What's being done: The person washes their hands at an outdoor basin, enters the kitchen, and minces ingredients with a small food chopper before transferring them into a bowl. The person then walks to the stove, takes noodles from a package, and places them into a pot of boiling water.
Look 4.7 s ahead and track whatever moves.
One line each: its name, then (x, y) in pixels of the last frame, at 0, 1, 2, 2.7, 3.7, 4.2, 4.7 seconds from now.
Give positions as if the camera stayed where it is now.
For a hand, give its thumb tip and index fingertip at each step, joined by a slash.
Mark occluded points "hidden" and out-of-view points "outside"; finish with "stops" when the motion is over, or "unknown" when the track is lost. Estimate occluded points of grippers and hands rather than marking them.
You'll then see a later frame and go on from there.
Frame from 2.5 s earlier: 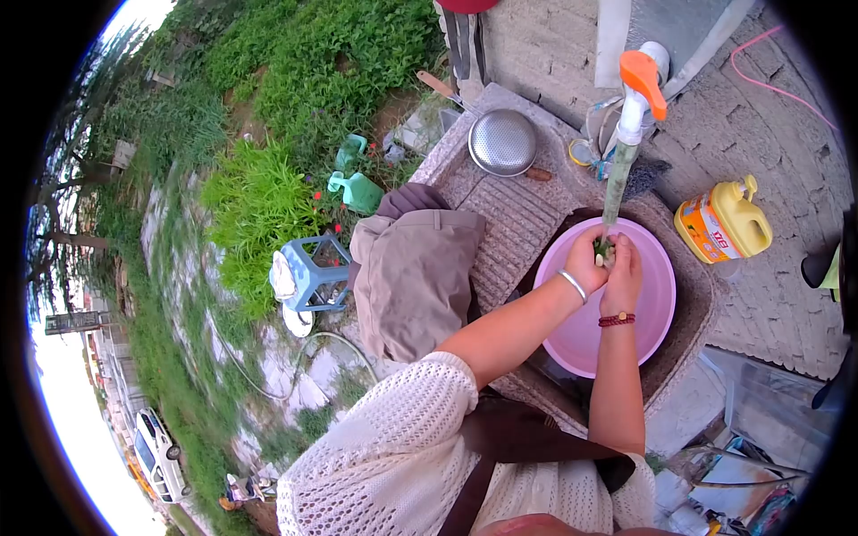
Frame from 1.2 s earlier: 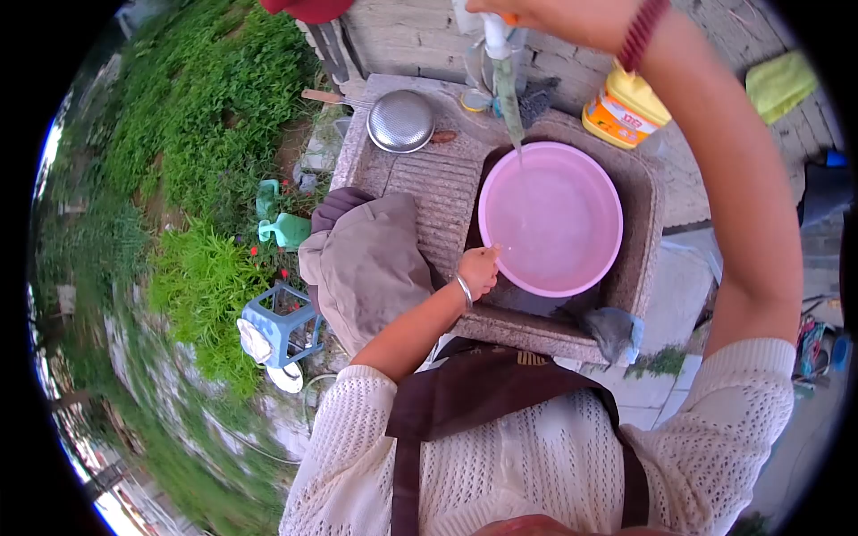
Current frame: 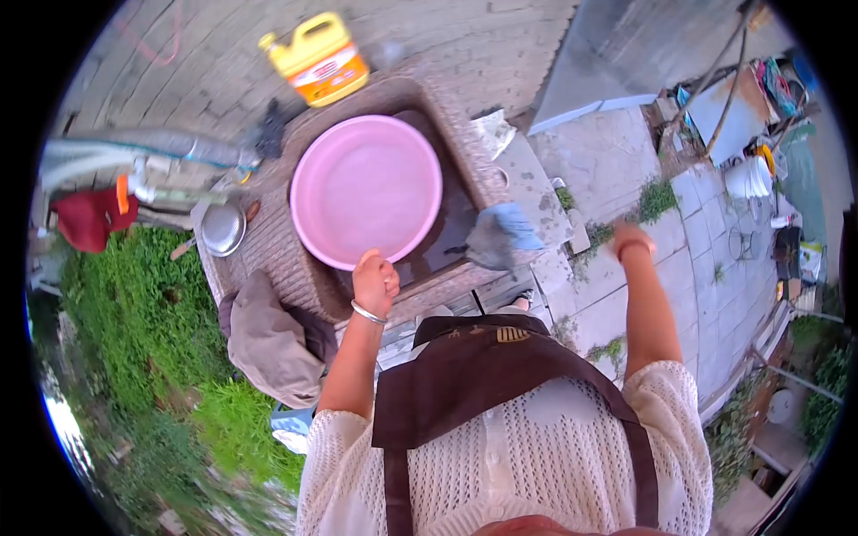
clear plastic door curtain panel: (597, 60) (597, 60) outside outside hidden hidden hidden
clear plastic door curtain panel: (664, 47) (664, 47) (665, 9) (646, 54) hidden hidden hidden
left hand: (381, 258)/(379, 256) (511, 197)/(512, 198) outside outside outside outside outside
right hand: (608, 239)/(625, 229) (677, 154)/(677, 150) outside outside outside outside outside

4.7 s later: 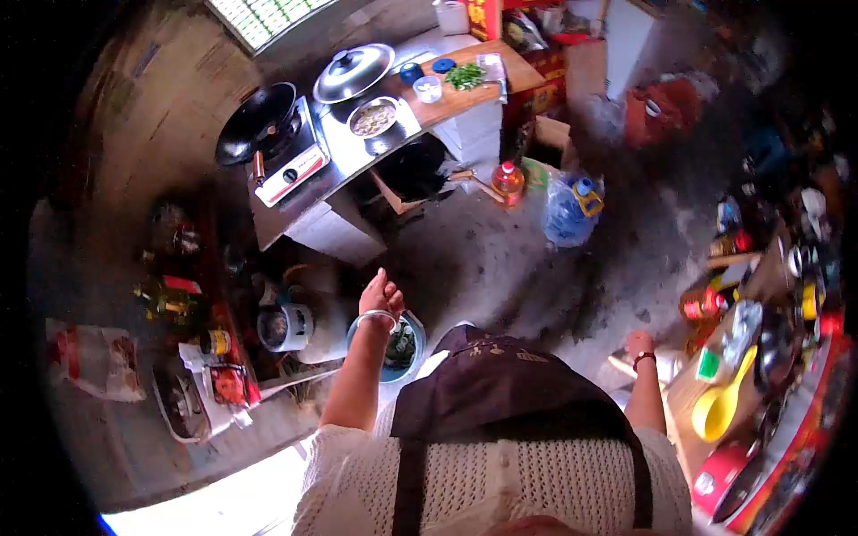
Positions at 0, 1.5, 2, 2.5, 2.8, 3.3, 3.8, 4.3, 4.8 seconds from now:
blue water jug with yellow handle: (571, 212) (566, 194) (565, 195) (561, 190) (560, 188) stops
flat blue chopper lid: (444, 66) (444, 66) (444, 66) (444, 66) (444, 66) (444, 66) (444, 66) (440, 67) (425, 54)
left hand: (379, 268)/(382, 284) (414, 69)/(423, 74) (414, 63)/(423, 65) (409, 59)/(404, 59) (411, 95)/(407, 95) (420, 114)/(418, 113) (424, 80)/(421, 80) (422, 85)/(416, 84) (433, 89)/(410, 76)
right hand: (628, 336)/(627, 337) (569, 154)/(571, 158) (568, 160)/(569, 162) (563, 157)/(564, 159) (558, 159)/(560, 162) (548, 109)/(547, 111) (456, 60)/(456, 59) (441, 68)/(448, 56) (430, 57)/(429, 52)

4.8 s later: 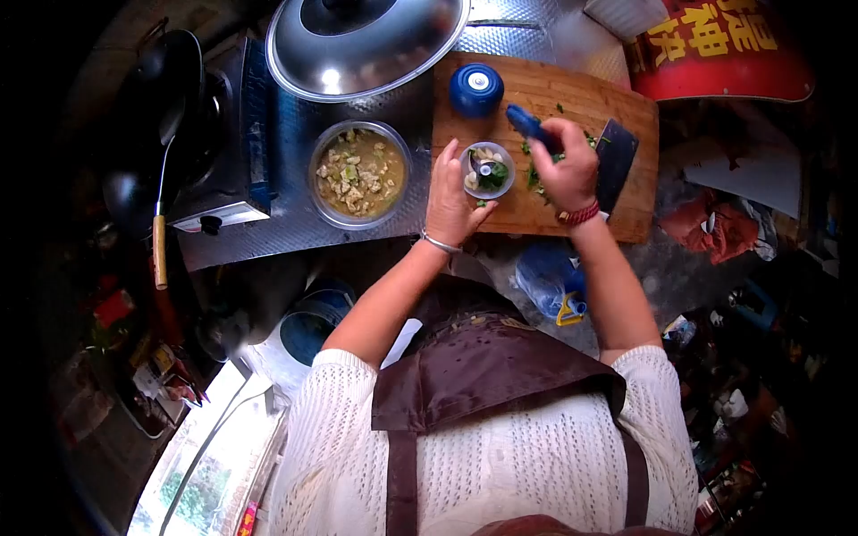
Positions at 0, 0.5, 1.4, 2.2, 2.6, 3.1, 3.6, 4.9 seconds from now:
flat blue chopper lid: (532, 130) (497, 168) (484, 173) (485, 171) (484, 171) hidden hidden hidden
blue domed chopper motor top: (476, 88) (476, 88) (476, 88) (476, 88) (468, 88) (481, 173) (482, 175) (490, 169)
right hand: (535, 143)/(545, 129) (497, 197)/(506, 164) (476, 200)/(488, 156) (486, 153)/(504, 98) (463, 108)/(461, 57) (489, 202)/(462, 150) (483, 207)/(472, 139) (501, 172)/(492, 138)

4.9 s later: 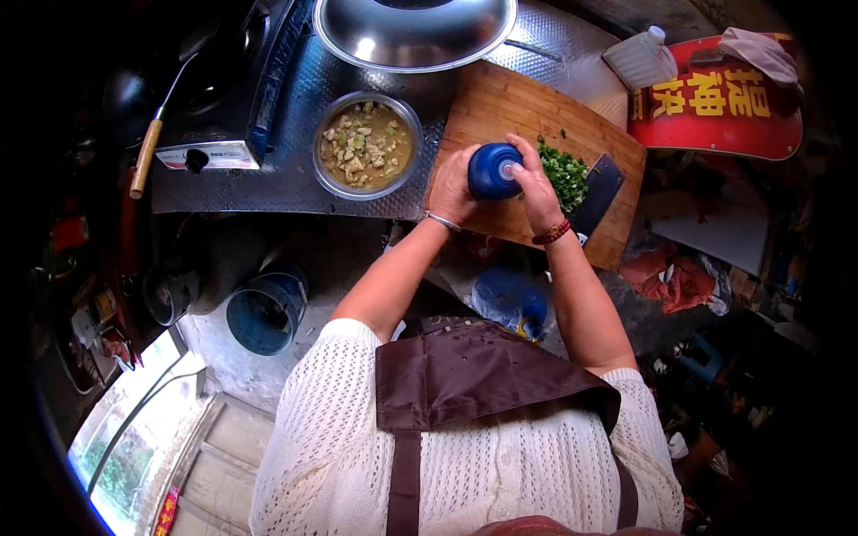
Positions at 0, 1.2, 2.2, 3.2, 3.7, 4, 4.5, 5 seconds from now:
blue domed chopper motor top: (495, 170) (504, 168) (506, 167) (506, 168) (505, 168) (506, 168) (508, 170) (514, 162)
left hand: (486, 189)/(481, 147) (493, 156)/(483, 136) (505, 162)/(494, 139) (503, 159)/(494, 141) (501, 158)/(497, 141) (500, 160)/(493, 139) (501, 160)/(492, 139) (474, 129)/(484, 131)
right hand: (511, 171)/(509, 139) (510, 170)/(510, 138) (514, 172)/(513, 142) (509, 166)/(512, 140) (508, 168)/(509, 139) (510, 166)/(511, 142) (502, 192)/(516, 141) (503, 184)/(526, 134)

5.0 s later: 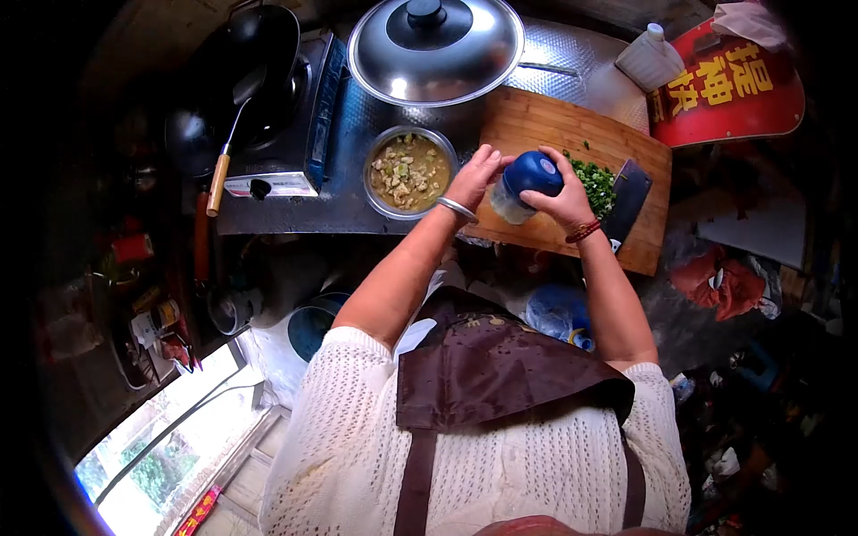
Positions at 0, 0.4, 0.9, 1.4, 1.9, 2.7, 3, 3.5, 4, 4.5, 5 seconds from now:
clear chopper cup: (509, 202) (509, 206) (560, 208) (601, 205) (613, 217) (602, 182) (600, 172) (583, 177) (577, 179) (586, 193) (586, 195)
flat blue chopper lid: hidden (519, 183) (579, 173) (630, 168) (641, 179) (623, 145) (621, 136) (605, 142) (599, 145) (607, 157) (604, 160)
blue domed chopper motor top: (532, 176) (532, 162) (610, 148) (664, 142) (676, 157) (653, 122) (649, 112) (631, 120) (625, 120) (634, 132) (632, 134)
left hand: (495, 151)/(507, 151) (474, 166)/(510, 165) (510, 135)/(573, 129) (547, 98)/(623, 113) (564, 112)/(633, 126) (549, 87)/(617, 105) (547, 79)/(614, 100) (534, 89)/(601, 107) (530, 92)/(592, 106) unknown
right hand: (524, 196)/(542, 150) (525, 178)/(542, 132) (610, 160)/(651, 122) (677, 155)/(720, 131) (689, 168)/(726, 147) (663, 125)/(698, 115) (663, 116)/(695, 101) (655, 118)/(665, 106) (647, 117)/(658, 104) (650, 125)/(657, 112) (658, 135)/(666, 120)

